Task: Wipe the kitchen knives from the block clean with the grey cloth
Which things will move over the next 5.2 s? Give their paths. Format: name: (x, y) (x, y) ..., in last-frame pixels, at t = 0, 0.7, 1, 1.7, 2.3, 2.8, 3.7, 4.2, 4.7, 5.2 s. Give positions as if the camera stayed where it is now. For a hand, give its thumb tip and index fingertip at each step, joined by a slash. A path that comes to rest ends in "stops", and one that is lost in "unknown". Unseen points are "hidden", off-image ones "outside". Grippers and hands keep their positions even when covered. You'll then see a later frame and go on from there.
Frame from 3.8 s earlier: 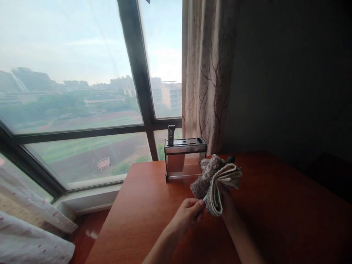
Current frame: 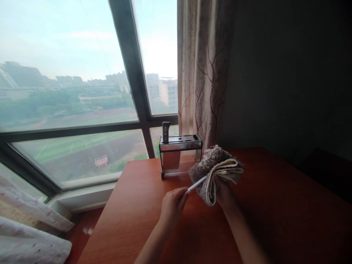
sharpening steel with black handle: (200, 182) (200, 183) (201, 184) (203, 187) (196, 181) (197, 184) (198, 186) (196, 184) (194, 185) (195, 187)
folded grey cloth: (216, 172) (224, 169) (222, 170) (224, 170) (218, 170) (226, 169) stops
left hand: (189, 192)/(190, 196) (187, 192)/(188, 190) (188, 194)/(189, 189) (192, 194)/(191, 203) (183, 190)/(182, 189) (186, 191)/(185, 200) (186, 192)/(187, 199) (185, 191)/(185, 196) (185, 191)/(186, 194) (187, 195)/(185, 198)
right hand: (214, 176)/(215, 169) (231, 171)/(224, 168) (223, 168)/(219, 165) (223, 169)/(223, 165) (217, 169)/(219, 163) (231, 168)/(223, 166) (230, 168)/(228, 165) (226, 168)/(226, 164) stops

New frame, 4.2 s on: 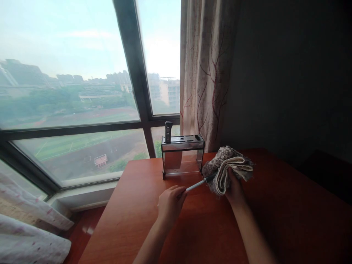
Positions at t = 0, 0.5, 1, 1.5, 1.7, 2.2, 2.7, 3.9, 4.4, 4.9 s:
sharpening steel with black handle: (198, 184) (196, 185) (197, 187) (202, 190) (200, 189) (199, 188) (204, 191) (202, 190) (206, 196) (201, 191)
folded grey cloth: (227, 169) (226, 169) (227, 169) (226, 170) (223, 172) (215, 173) (217, 176) (222, 173) (224, 176) (213, 175)
left hand: (187, 191)/(186, 196) (187, 191)/(187, 194) (189, 195)/(187, 197) (194, 193)/(195, 205) (194, 191)/(197, 203) (194, 195)/(196, 195) (199, 197)/(199, 209) (198, 201)/(195, 203) (201, 201)/(200, 216) (198, 194)/(197, 207)
right hand: (229, 168)/(228, 164) (229, 168)/(228, 164) (229, 168)/(228, 164) (231, 167)/(225, 164) (231, 169)/(223, 168) (215, 172)/(216, 166) (217, 175)/(215, 173) (223, 170)/(222, 166) (229, 171)/(221, 168) (214, 175)/(214, 171)

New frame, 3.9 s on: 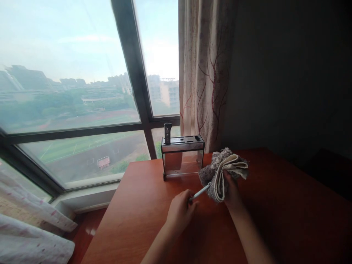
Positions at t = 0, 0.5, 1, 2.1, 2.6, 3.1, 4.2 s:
sharpening steel with black handle: (202, 191) (207, 197) (201, 192) (202, 198) (204, 194) (203, 191) (207, 197)
folded grey cloth: (222, 173) (224, 176) (214, 176) (214, 183) (216, 180) (217, 177) (228, 175)
left hand: (198, 202)/(195, 204) (201, 202)/(201, 218) (199, 195)/(198, 208) (198, 195)/(201, 210) (201, 199)/(200, 211) (201, 199)/(199, 211) (201, 202)/(207, 216)
right hand: (224, 171)/(223, 166) (229, 171)/(221, 168) (214, 176)/(214, 171) (216, 181)/(212, 180) (217, 176)/(215, 175) (218, 175)/(219, 170) (235, 169)/(225, 166)

